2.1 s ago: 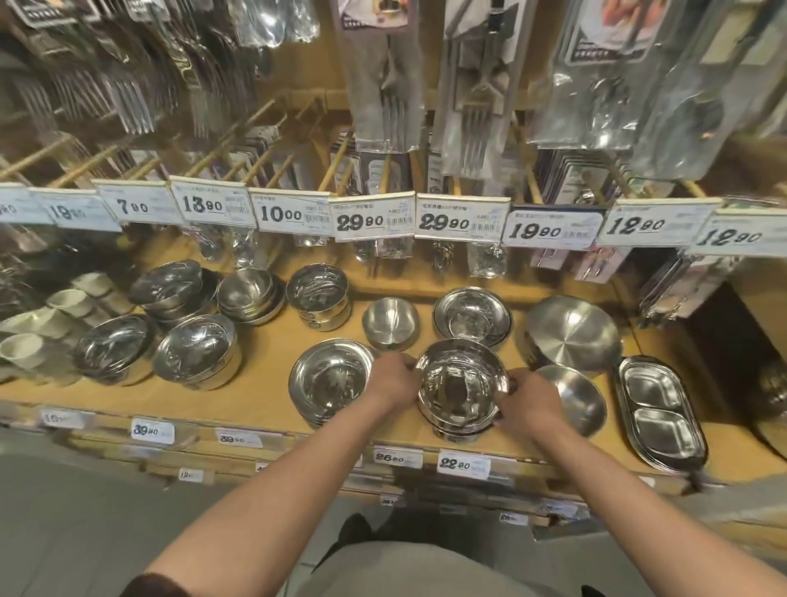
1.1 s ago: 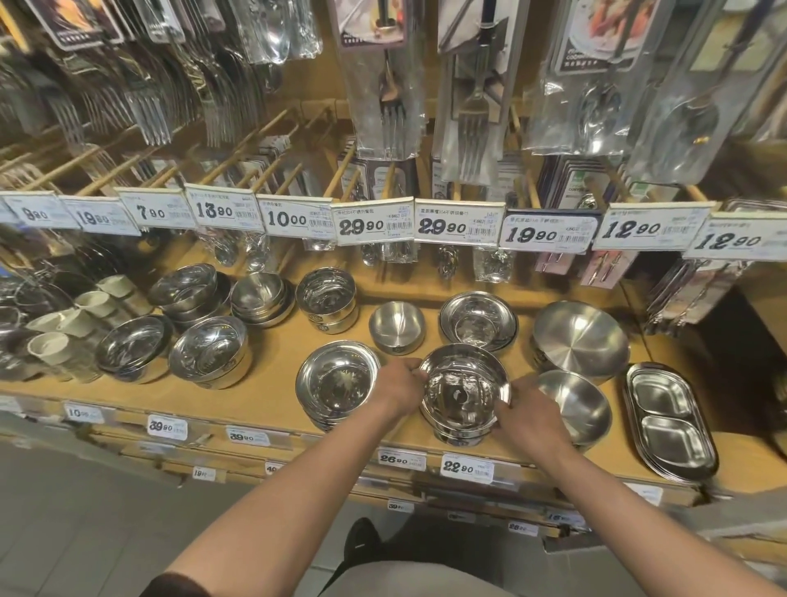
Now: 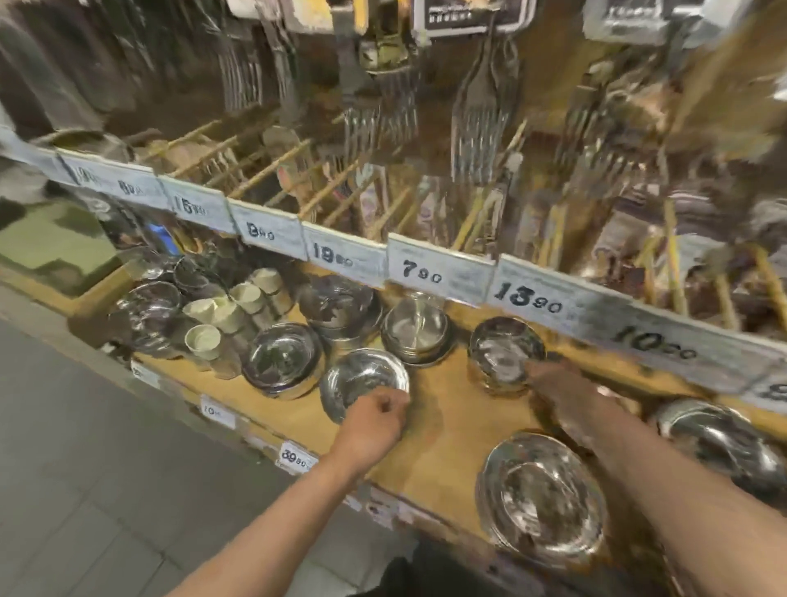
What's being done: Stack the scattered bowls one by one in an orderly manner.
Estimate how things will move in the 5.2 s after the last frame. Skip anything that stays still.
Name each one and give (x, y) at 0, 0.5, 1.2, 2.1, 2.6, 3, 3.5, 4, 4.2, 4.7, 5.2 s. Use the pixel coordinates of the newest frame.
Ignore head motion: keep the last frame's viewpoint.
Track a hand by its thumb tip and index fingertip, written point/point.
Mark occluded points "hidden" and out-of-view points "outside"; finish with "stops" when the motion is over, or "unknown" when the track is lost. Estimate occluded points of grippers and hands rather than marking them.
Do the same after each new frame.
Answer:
small polished steel bowl: (505, 351) (501, 376) (634, 431) (425, 432) (424, 465) (428, 449) stops
small brushed steel bowl: hidden hidden (496, 385) (326, 373) (321, 378) (337, 394) (523, 456) outside outside outside outside
left hand: (403, 402)/(412, 407) (432, 381)/(445, 376) (475, 390)/(467, 380) (300, 390)/(300, 376) (299, 386)/(299, 379) (307, 399)/(315, 389) (479, 449)/(486, 426) outside outside outside outside
right hand: (519, 365)/(520, 362) (521, 388)/(520, 379) (665, 456)/(683, 436) (450, 457)/(458, 419) (438, 491)/(446, 468) (442, 475)/(440, 482) (594, 556)/(609, 535) outside outside outside outside

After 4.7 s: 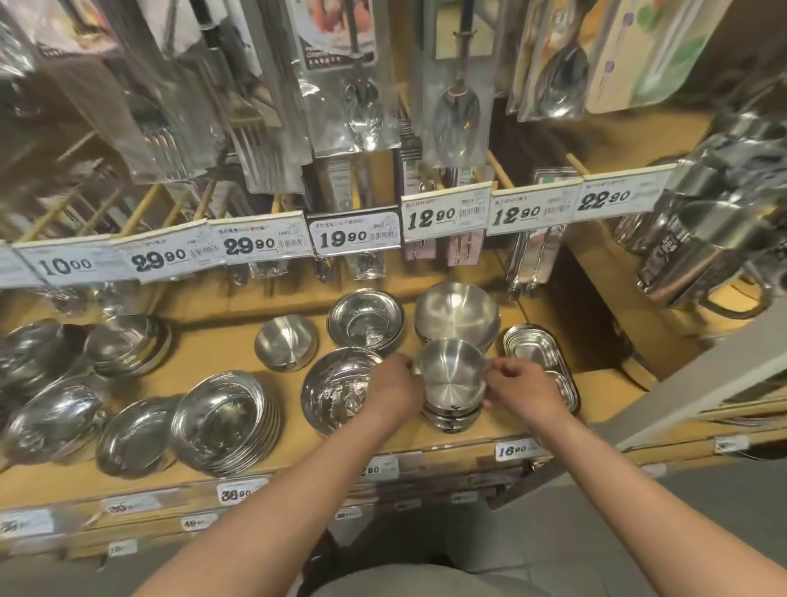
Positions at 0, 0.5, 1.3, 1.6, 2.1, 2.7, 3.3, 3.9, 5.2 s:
small brushed steel bowl: (285, 342) (285, 342) (285, 342) (285, 342) (287, 341) (322, 328) (452, 364) stops
wide-rimmed shiny steel bowl: (365, 320) (365, 320) (365, 320) (365, 320) (365, 320) (365, 320) (365, 320) (365, 320) (327, 324)
left hand: (413, 373)/(415, 365) (406, 377)/(414, 372) (265, 336)/(274, 343) (249, 340)/(245, 341) (263, 352)/(269, 341) (297, 323)/(297, 333) (417, 352)/(423, 357) (398, 341)/(404, 349) (302, 337)/(301, 338)
right hand: (485, 370)/(475, 368) (483, 376)/(475, 376) (447, 317)/(440, 317) (396, 323)/(386, 321) (381, 316)/(375, 315) (399, 315)/(391, 317) (491, 366)/(478, 357) (491, 349)/(487, 342) (388, 339)/(377, 326)

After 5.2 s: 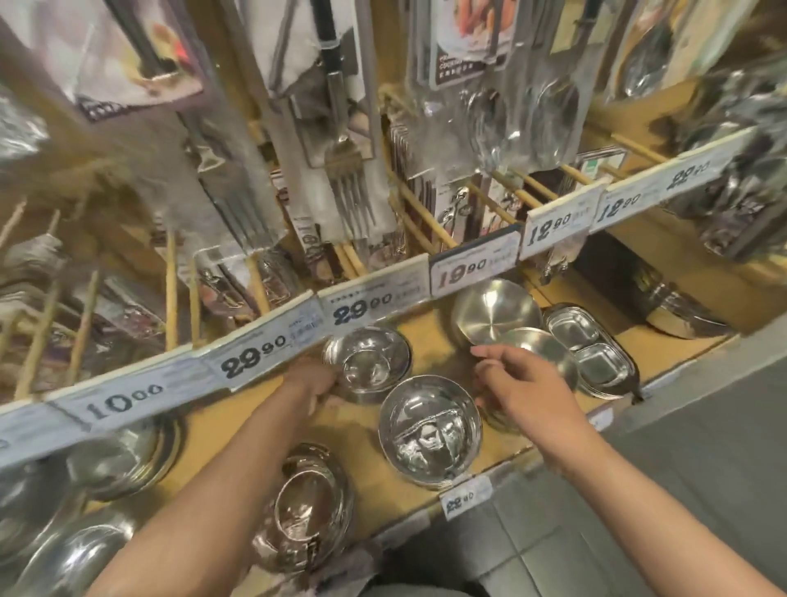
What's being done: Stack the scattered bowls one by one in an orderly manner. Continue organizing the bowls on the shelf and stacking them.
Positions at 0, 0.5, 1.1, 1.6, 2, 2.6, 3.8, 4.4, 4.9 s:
wide-rimmed shiny steel bowl: (366, 359) (278, 401) (298, 482) (202, 496) (231, 458) (294, 494) (290, 509) (293, 502) (293, 502)
large brushed steel bowl: hidden hidden hidden (116, 513) (54, 542) (121, 547) (118, 579) (216, 558) (362, 583)
left hand: (343, 381)/(338, 381) (244, 432)/(244, 438) (244, 514)/(240, 510) (99, 520)/(130, 518) outside/(0, 569) (43, 585)/(67, 583) outside (147, 593)/(163, 592) outside
right hand: (483, 362)/(468, 352) (435, 395)/(417, 384) (357, 471)/(343, 456) (246, 482)/(247, 450) (266, 480)/(268, 449) (326, 501)/(339, 470) (338, 506)/(344, 504) (336, 586)/(328, 595) (521, 572)/(510, 582)

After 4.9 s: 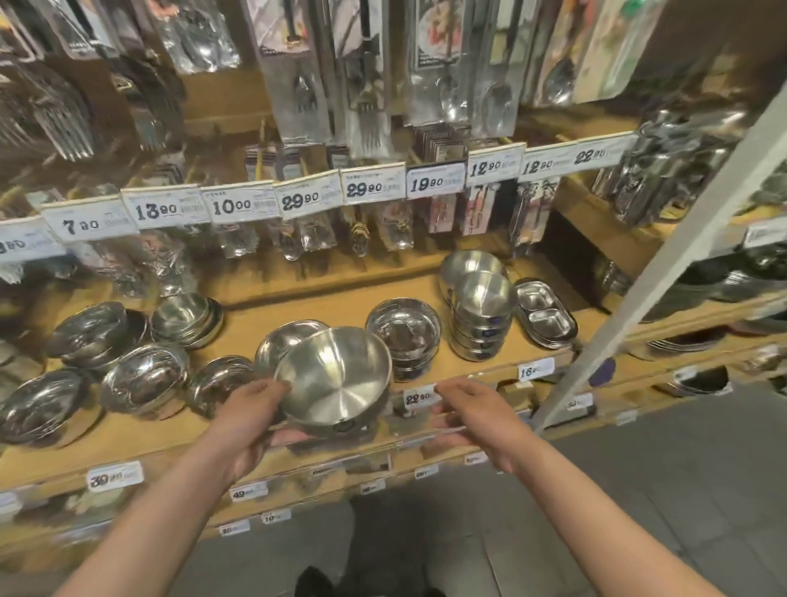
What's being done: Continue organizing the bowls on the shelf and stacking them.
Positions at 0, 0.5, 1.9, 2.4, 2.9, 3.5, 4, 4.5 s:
large brushed steel bowl: (333, 378) (310, 407) (203, 369) (210, 360) (167, 369) (132, 420) (117, 410) (107, 410)
wide-rimmed shiny steel bowl: (145, 378) (145, 378) (145, 378) (156, 374) (14, 345) outside outside (12, 372)
left hand: (293, 389)/(303, 392) (269, 427)/(284, 421) (120, 389)/(124, 396) (129, 402)/(139, 399) (15, 391)/(19, 382) outside outside (19, 418)/(39, 402)
right hand: (436, 385)/(428, 392) (406, 382)/(401, 389) (222, 391)/(223, 372) (226, 382)/(231, 365) (182, 386)/(193, 372) (149, 430)/(172, 419) (122, 420)/(137, 423) (61, 367)/(66, 361)

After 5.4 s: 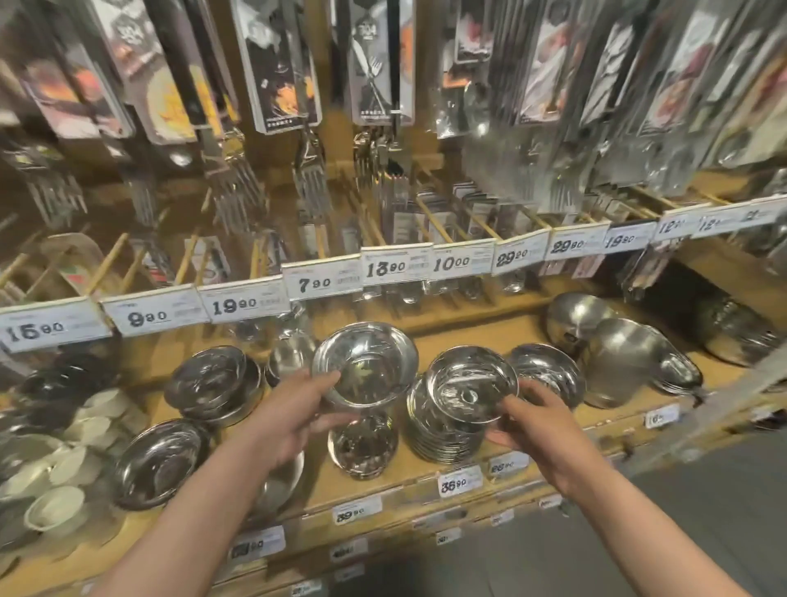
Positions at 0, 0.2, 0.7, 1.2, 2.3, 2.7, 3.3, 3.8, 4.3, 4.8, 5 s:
wide-rimmed shiny steel bowl: (365, 364) (416, 367) (441, 385) (448, 389) (450, 397) stops
small polished steel bowl: (471, 384) (528, 371) (552, 362) (540, 379) (446, 395) (361, 417) (355, 425) (351, 432) (346, 429) stops
left hand: (343, 376)/(346, 379) (385, 376)/(391, 379) (408, 388)/(410, 389) (414, 367)/(423, 369) (346, 378)/(354, 385) (331, 417)/(327, 419) (321, 430)/(333, 425) (315, 438)/(319, 437) (310, 441)/(317, 421) (310, 443)/(317, 426) (309, 449)/(316, 430)
right hand: (493, 408)/(495, 387) (548, 397)/(554, 375) (582, 386)/(574, 357) (571, 399)/(565, 364) (466, 420)/(466, 392) (385, 435)/(390, 416) (376, 447)/(374, 432) (372, 448)/(370, 451) (368, 437)/(366, 438) stops

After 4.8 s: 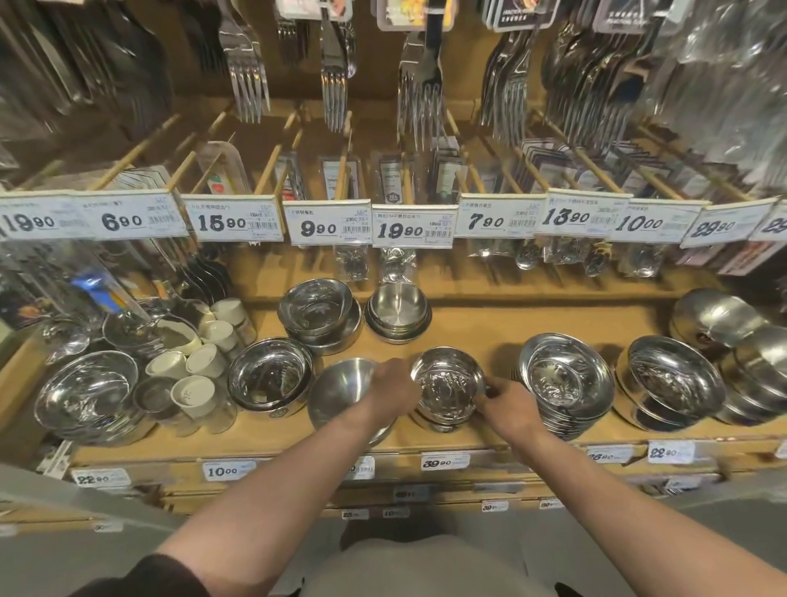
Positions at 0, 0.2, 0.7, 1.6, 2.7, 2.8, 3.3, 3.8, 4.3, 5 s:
large brushed steel bowl: (716, 320) (716, 320) (716, 320) (716, 320) (707, 320) (702, 317) (652, 311) (683, 308) (687, 315) (538, 344)
shiny rimmed steel bowl: hidden hidden hidden hidden hidden (756, 331) (720, 326) (759, 320) outside (680, 357)
left hand: (410, 388)/(415, 374) (409, 393)/(414, 377) (420, 364)/(417, 362) (700, 340)/(700, 336) (681, 311)/(685, 314) (676, 306)/(688, 311) (631, 311)/(628, 306) (665, 321)/(669, 320) (677, 328)/(661, 332) (511, 389)/(515, 386)
right hand: (473, 393)/(469, 391) (473, 392)/(469, 391) (515, 385)/(506, 376) outside outside outside (737, 346)/(746, 352) (785, 337)/(781, 344) outside (725, 379)/(715, 377)

